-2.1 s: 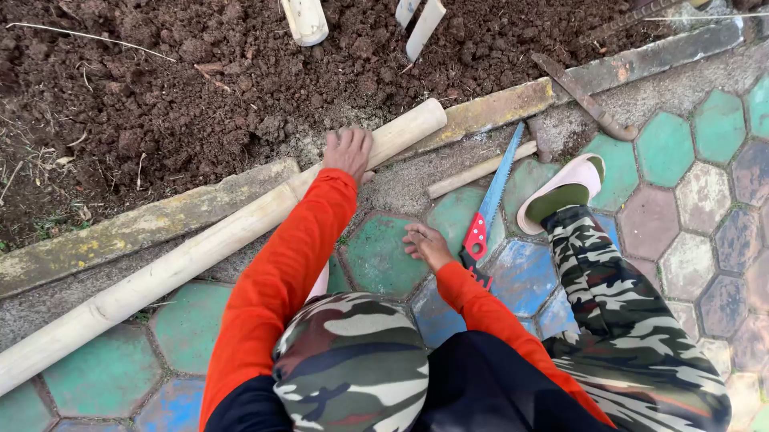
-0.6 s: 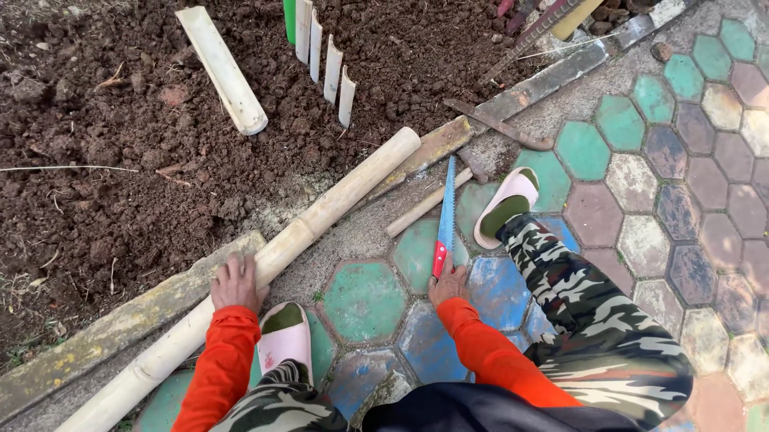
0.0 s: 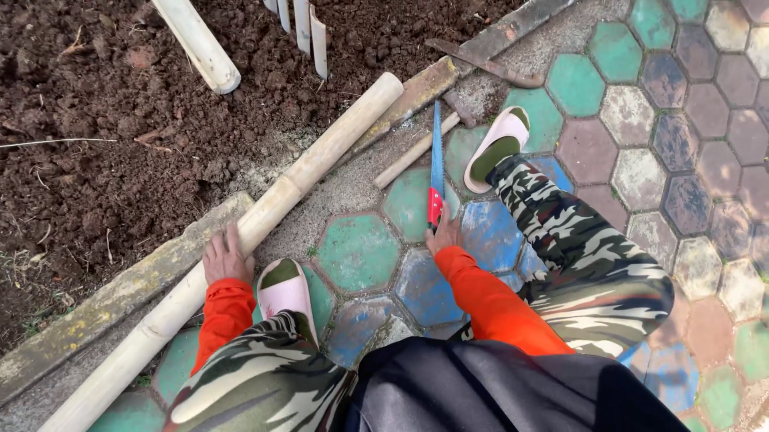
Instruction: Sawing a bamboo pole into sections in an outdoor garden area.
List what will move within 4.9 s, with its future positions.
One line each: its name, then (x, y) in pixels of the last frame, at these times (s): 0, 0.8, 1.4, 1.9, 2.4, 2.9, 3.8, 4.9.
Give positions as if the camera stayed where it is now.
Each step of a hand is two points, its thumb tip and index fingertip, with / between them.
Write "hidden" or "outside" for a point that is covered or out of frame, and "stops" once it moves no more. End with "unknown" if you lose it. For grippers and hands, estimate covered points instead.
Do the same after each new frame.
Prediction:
hand saw with red handle: (436, 180) (376, 197) (349, 238) (345, 234) (356, 228) (342, 212) (333, 199) (356, 219)
long bamboo pole: (222, 254) (271, 222) (269, 234) (195, 300) (198, 294) (206, 295) stops
left hand: (251, 259)/(230, 222) (266, 262)/(244, 225) (269, 267)/(238, 240) (269, 251)/(234, 232) stops
right hand: (427, 231)/(446, 201) (395, 243)/(399, 215) (375, 273)/(375, 251) (372, 271)/(376, 252) (383, 265)/(392, 253) (373, 248)/(379, 238) (374, 240)/(381, 236) (392, 260)/(394, 253)

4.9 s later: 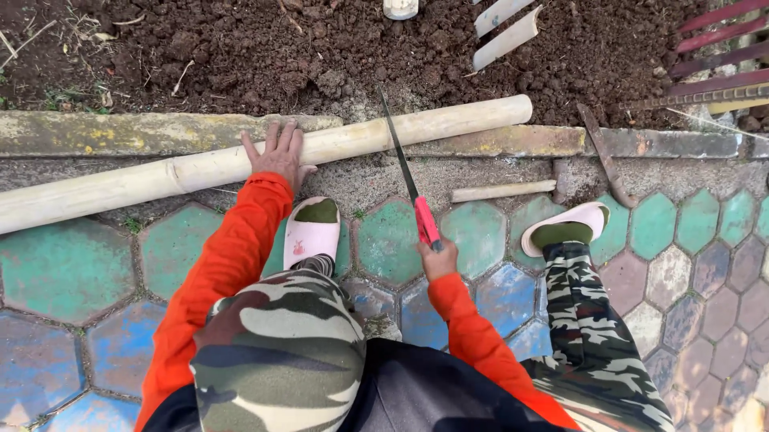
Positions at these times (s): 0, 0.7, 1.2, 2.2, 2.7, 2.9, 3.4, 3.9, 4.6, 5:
hand saw with red handle: (412, 186) (400, 144) (408, 157) (411, 188) (411, 180) (395, 134) (399, 139) (411, 163) (413, 173) (416, 175)
right hand: (419, 243)/(424, 238) (407, 201)/(412, 203) (411, 219)/(416, 223) (416, 242)/(421, 243) (417, 235)/(422, 235) (404, 188)/(410, 195) (406, 199)/(411, 206) (412, 223)/(418, 226) (416, 229)/(421, 232) (421, 231)/(424, 236)

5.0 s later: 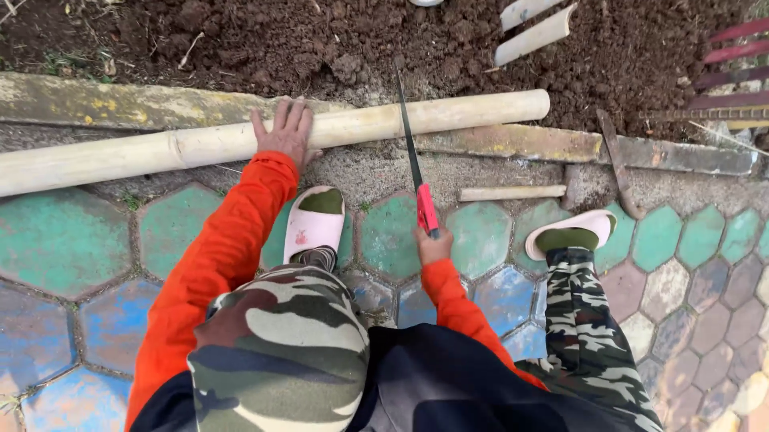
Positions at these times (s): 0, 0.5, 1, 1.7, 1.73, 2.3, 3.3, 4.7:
hand saw with red handle: (417, 172) (415, 162) (409, 128) (422, 177) (419, 173) (411, 134) (407, 137) (428, 126)
long bamboo pole: (237, 142) (231, 138) (232, 139) (236, 144) (233, 143) (231, 133) (226, 134) (145, 145)
left hand: (319, 159)/(307, 115) (317, 155)/(304, 110) (316, 155)/(304, 108) (317, 156)/(306, 109) (317, 156)/(306, 110) (315, 155)/(306, 108) (312, 152)/(300, 105) (256, 163)/(227, 118)
right hand: (418, 228)/(421, 233) (417, 222)/(421, 228) (417, 190)/(420, 198) (427, 234)/(428, 236) (426, 229)/(429, 233) (419, 200)/(424, 208) (412, 196)/(415, 201) (436, 179)/(439, 180)

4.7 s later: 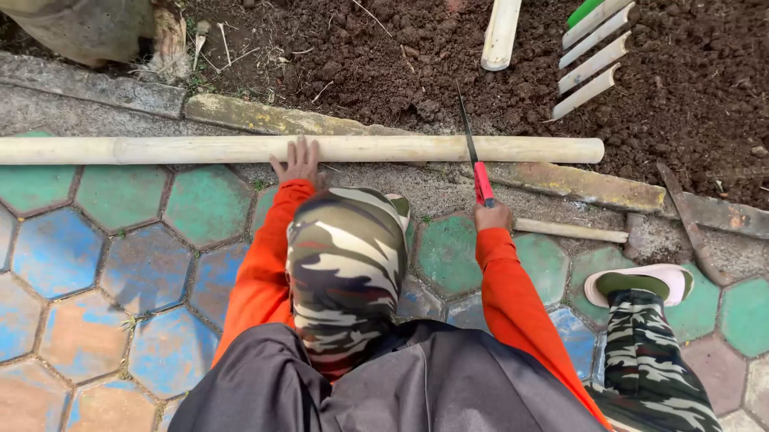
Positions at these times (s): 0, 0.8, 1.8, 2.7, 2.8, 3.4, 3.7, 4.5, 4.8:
hand saw with red handle: (475, 158) (477, 147) (471, 160) (463, 219) (461, 208) (455, 160) (463, 207) (466, 206) (462, 163)
long bamboo pole: (258, 149) (200, 139) (224, 147) (305, 160) (302, 153) (303, 165) (306, 168) stops
left hand: (330, 173)/(315, 138) (289, 141)/(289, 142) (418, 172)/(421, 149) (412, 128)/(387, 112) (407, 136)/(391, 108) (409, 147)/(402, 110) (410, 147)/(406, 112) stops
right hand: (480, 205)/(484, 208) (476, 193)/(485, 199) (465, 213)/(470, 216) (460, 260)/(468, 258) (458, 258)/(465, 258) (453, 224)/(460, 227) (456, 261)/(463, 254) (459, 253)/(465, 254) (458, 219)/(465, 223)

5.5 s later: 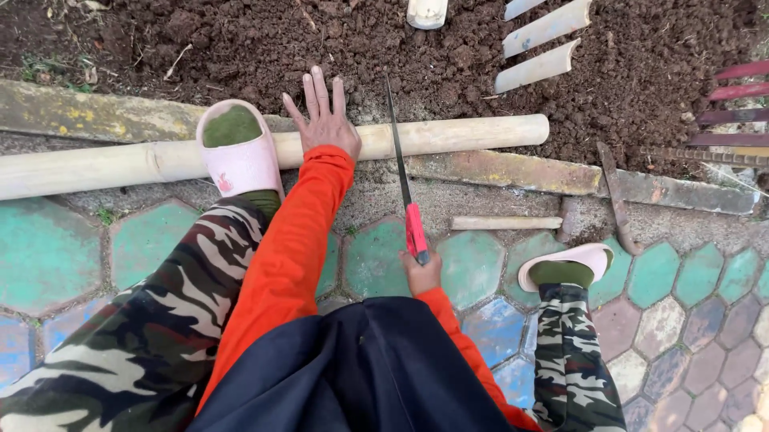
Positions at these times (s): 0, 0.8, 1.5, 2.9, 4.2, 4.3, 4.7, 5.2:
hand saw with red handle: (406, 192) (406, 196) (394, 136) (410, 189) (406, 168) (410, 189) (411, 185) (410, 192)
right hand: (402, 252)/(407, 255) (401, 252)/(407, 249) (393, 205)/(401, 206) (413, 256)/(417, 256) (408, 241)/(416, 244) (413, 254)/(421, 255) (414, 253)/(418, 246) (407, 253)/(412, 252)

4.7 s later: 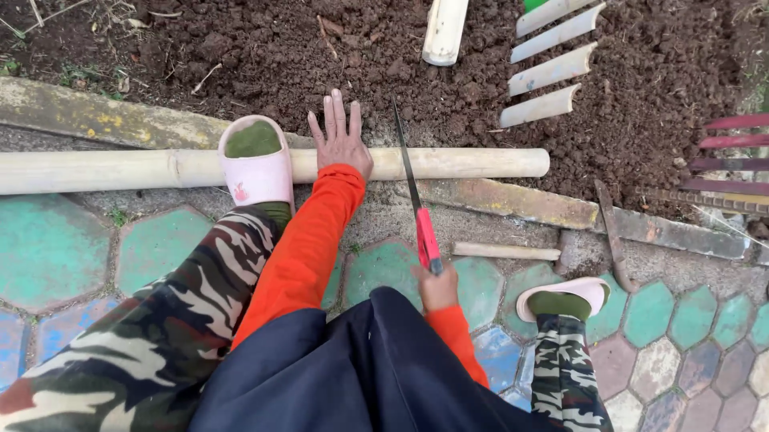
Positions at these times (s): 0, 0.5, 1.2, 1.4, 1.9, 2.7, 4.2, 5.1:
hand saw with red handle: (416, 198) (414, 205) (400, 143) (397, 207) (408, 209) (405, 177) (404, 189) (403, 193)
long bamboo pole: (214, 168) (211, 161) (203, 152) (197, 150) (201, 161) (206, 164) (204, 160) (199, 158)
right hand: (416, 266)/(420, 260) (408, 266)/(413, 264) (395, 218)/(403, 225) (391, 267)/(400, 265) (400, 267)/(406, 264) (396, 235)/(402, 235) (395, 250)/(401, 249) (399, 255)/(404, 249)

